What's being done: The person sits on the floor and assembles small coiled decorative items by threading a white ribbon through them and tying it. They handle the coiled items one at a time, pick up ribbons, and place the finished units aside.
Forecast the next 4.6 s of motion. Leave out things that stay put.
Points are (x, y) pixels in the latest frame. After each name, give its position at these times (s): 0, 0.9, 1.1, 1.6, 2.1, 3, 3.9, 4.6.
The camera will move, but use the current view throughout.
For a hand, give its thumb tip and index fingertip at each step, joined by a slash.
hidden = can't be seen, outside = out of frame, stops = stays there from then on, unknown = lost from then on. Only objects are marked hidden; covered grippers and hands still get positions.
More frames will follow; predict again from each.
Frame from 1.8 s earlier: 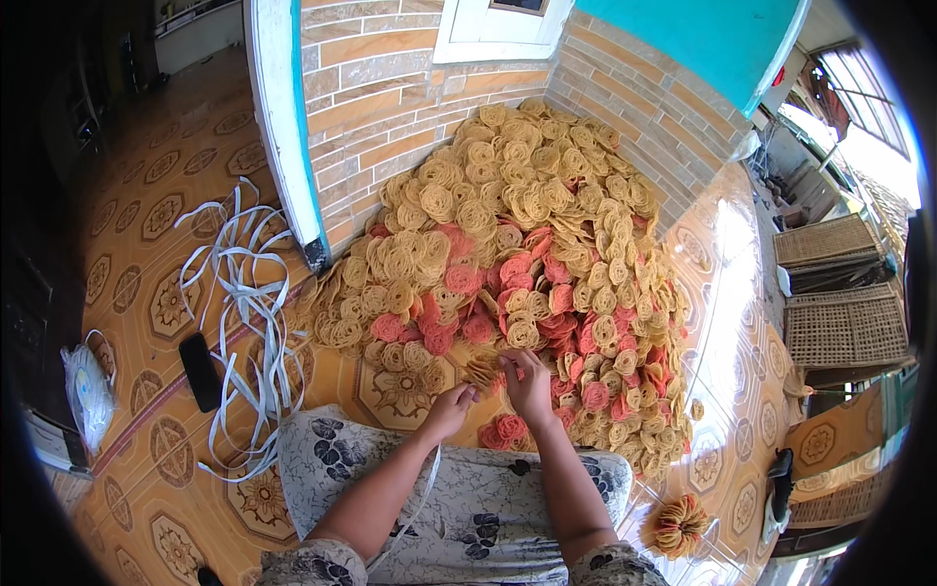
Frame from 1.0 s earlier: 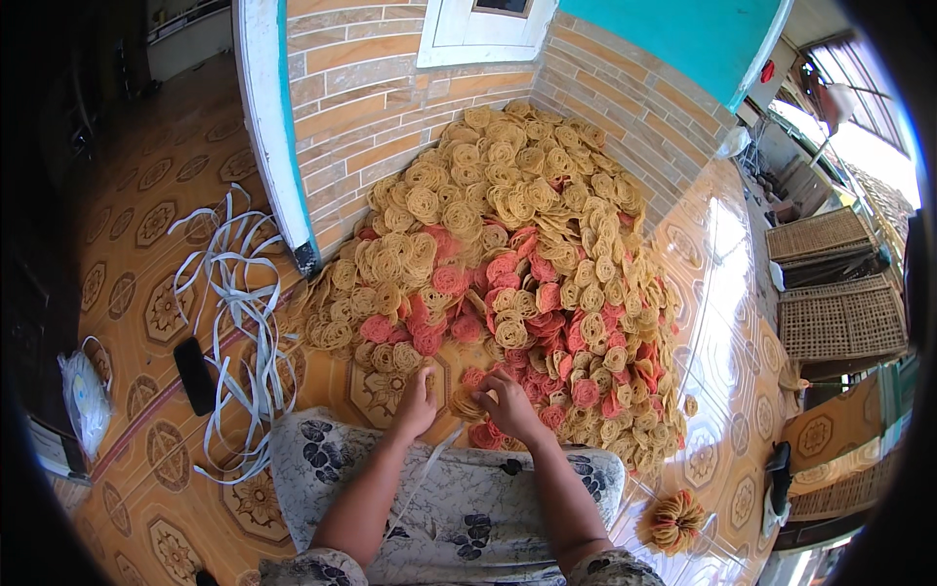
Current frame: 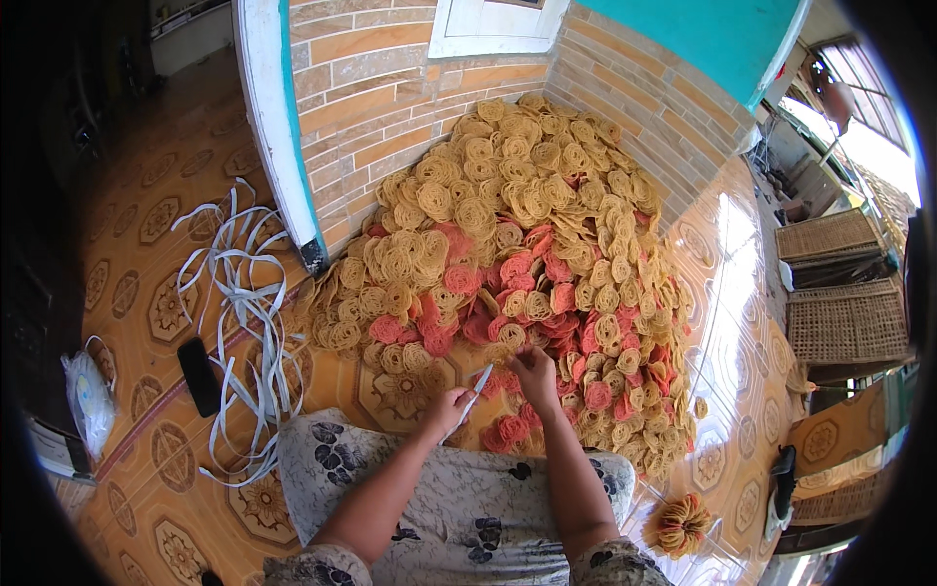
yellow coil: (501, 353) (477, 386) hidden hidden hidden hidden hidden hidden
red coil: hidden hidden (499, 367) (498, 361) (476, 389) hidden hidden hidden
left hand: (471, 392)/(474, 405) (468, 387)/(474, 398) (471, 393)/(473, 404) (472, 395)/(478, 405) (468, 391)/(473, 401) (472, 391)/(476, 403) (478, 390)/(481, 387) (450, 376)/(455, 383)
right hand: (510, 357)/(517, 355) (493, 391)/(493, 376) (508, 369)/(508, 363) (513, 365)/(511, 362) (497, 395)/(490, 391) (500, 378)/(501, 375) (487, 361)/(491, 357) (438, 294)/(416, 271)

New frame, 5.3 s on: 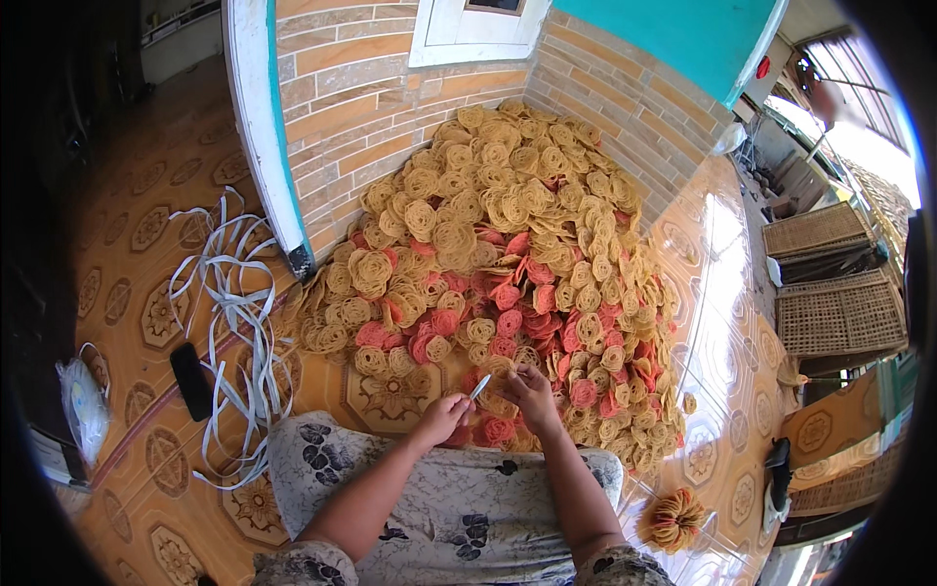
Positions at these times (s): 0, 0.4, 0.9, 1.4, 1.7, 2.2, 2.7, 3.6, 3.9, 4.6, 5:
white ribbon strung with coils: (464, 410) (463, 415) (466, 418) (469, 411) (470, 410) (467, 402) (469, 401) (470, 400) (470, 400) (471, 399) (467, 391)
yellow coil: (498, 366) (492, 368) (488, 367) (480, 390) hidden hidden hidden hidden hidden hidden hidden
yellow coil: hidden hidden hidden (505, 372) (495, 373) (473, 387) hidden hidden hidden hidden hidden
yellow coil: hidden hidden hidden hidden hidden hidden (494, 368) (475, 387) hidden hidden hidden
right hand: (513, 372)/(510, 370) (505, 374)/(505, 372) (498, 377)/(500, 372) (512, 377)/(518, 377) (504, 382)/(511, 380) (485, 391)/(491, 378) (502, 378)/(508, 378) (508, 367)/(512, 382) (508, 366)/(511, 377) (508, 369)/(514, 382) (505, 370)/(512, 386)

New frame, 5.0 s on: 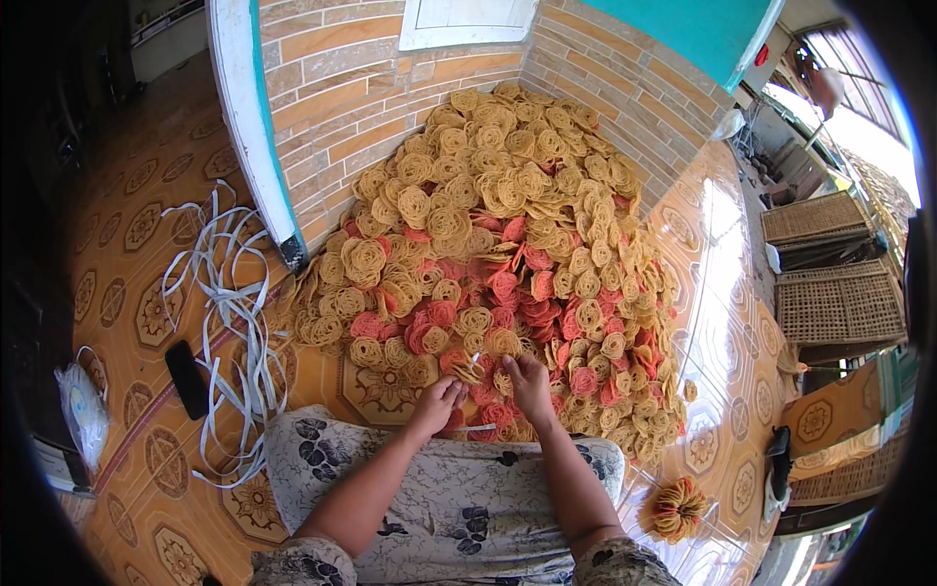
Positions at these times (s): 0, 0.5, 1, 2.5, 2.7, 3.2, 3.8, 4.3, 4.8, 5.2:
white ribbon strung with coils: (466, 381) (471, 383) (477, 384) (468, 400) (465, 401) (440, 386) (456, 397) (448, 386) stops
yellow coil: (502, 343) (478, 369) hidden hidden hidden hidden hidden hidden hidden hidden
yellow coil: hidden hidden hidden hidden hidden (509, 351) (491, 351) (451, 371) hidden hidden
yellow coil: hidden hidden hidden hidden hidden hidden hidden (472, 322) (472, 329) (453, 368)
left hand: (460, 383)/(466, 392) (463, 386)/(468, 396) (468, 391)/(470, 402) (475, 396)/(474, 392) (472, 400)/(469, 397) (446, 366)/(446, 363) (459, 386)/(464, 393) (448, 373)/(455, 377) stops
right hand: (504, 359)/(510, 375) (513, 378)/(509, 367) (505, 366)/(503, 360) (499, 354)/(503, 356) (501, 353)/(505, 355) (518, 357)/(523, 350) (496, 360)/(500, 361) (481, 363)/(479, 349) (481, 340)/(493, 337) (486, 368)/(489, 350)

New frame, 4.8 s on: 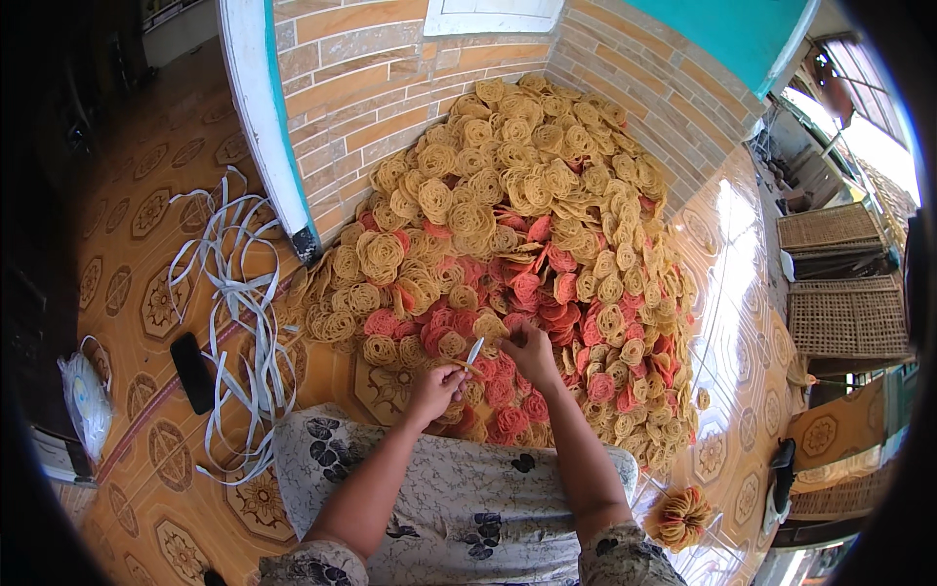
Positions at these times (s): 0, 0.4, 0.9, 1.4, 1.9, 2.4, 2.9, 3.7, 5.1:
white ribbon strung with coils: (460, 384) (464, 384) (469, 390) (468, 387) (471, 385) (477, 385) (473, 409) (456, 397) (458, 377)
yellow coil: (490, 330) (469, 369) hidden hidden hidden hidden hidden hidden hidden
red coil: hidden (509, 349) (498, 342) (473, 366) hidden hidden hidden hidden hidden
red coil: hidden hidden hidden hidden (505, 337) (483, 365) hidden hidden hidden
left hand: (462, 372)/(468, 377) (465, 376)/(470, 380) (471, 383)/(474, 388) (468, 379)/(473, 384) (472, 380)/(477, 384) (473, 383)/(477, 386) (474, 406)/(473, 396) (462, 392)/(462, 393) (463, 383)/(463, 385)
right hand: (499, 341)/(512, 338) (503, 369)/(507, 351) (509, 351)/(516, 349) (494, 384)/(488, 369) (516, 343)/(521, 341) (502, 354)/(500, 352) (496, 356)/(498, 361) (494, 347)/(495, 346) (499, 326)/(505, 317)

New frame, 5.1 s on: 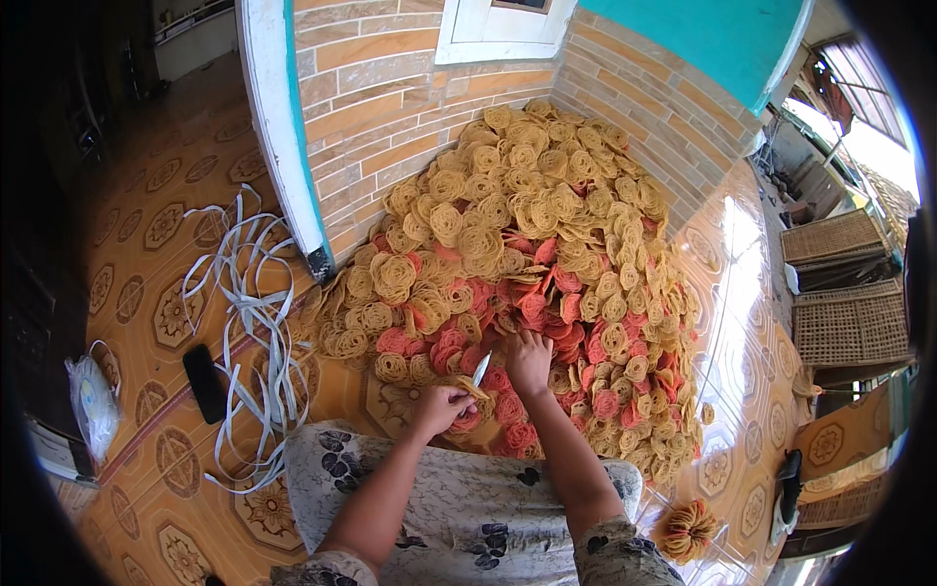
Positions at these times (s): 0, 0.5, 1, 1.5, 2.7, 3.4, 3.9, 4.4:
yellow coil: hidden (502, 350) (501, 350) (483, 390) hidden hidden hidden hidden
yellow coil: hidden hidden hidden (510, 347) (495, 351) (483, 387) hidden hidden
right hand: (507, 345)/(513, 336) (505, 352)/(510, 348) (515, 353)/(516, 356) (519, 362)/(523, 357) (512, 359)/(514, 347) (509, 377)/(509, 367) (619, 333)/(608, 329) (506, 360)/(517, 358)

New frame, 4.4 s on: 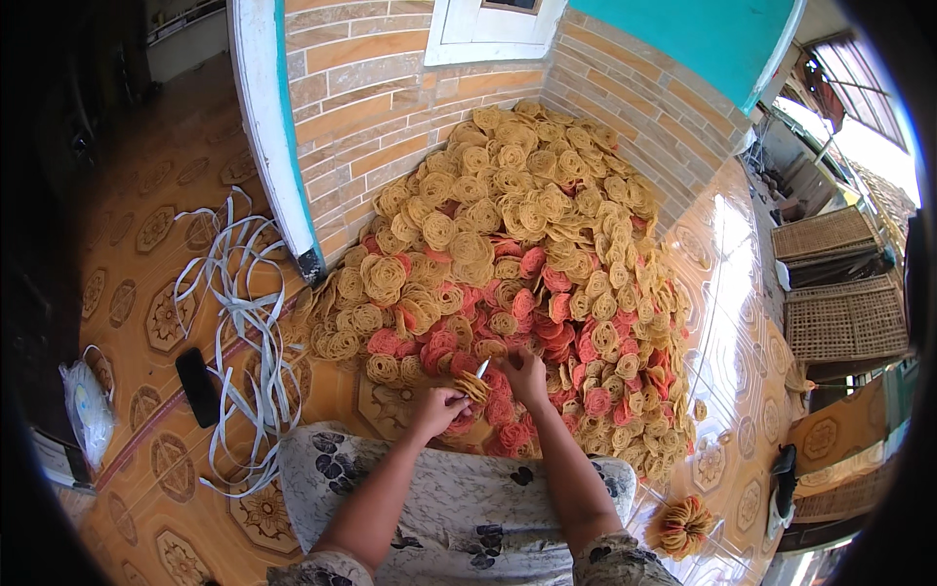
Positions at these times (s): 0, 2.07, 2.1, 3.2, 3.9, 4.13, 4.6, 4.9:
white ribbon strung with coils: (470, 391) (471, 381) (471, 381) (476, 387) (465, 424) (471, 421) (458, 420) (461, 419)
left hand: (469, 399)/(466, 403) (467, 393)/(465, 396) (467, 393)/(466, 396) (470, 400)/(469, 400) (473, 394)/(482, 383) (483, 403)/(487, 402) (470, 403)/(468, 407) (470, 405)/(469, 408)
right hand: (497, 360)/(508, 358) (508, 347)/(511, 342) (509, 346)/(513, 341) (514, 355)/(515, 355) (486, 390)/(503, 386) (510, 350)/(529, 348) (510, 352)/(515, 350) (504, 359)/(510, 359)

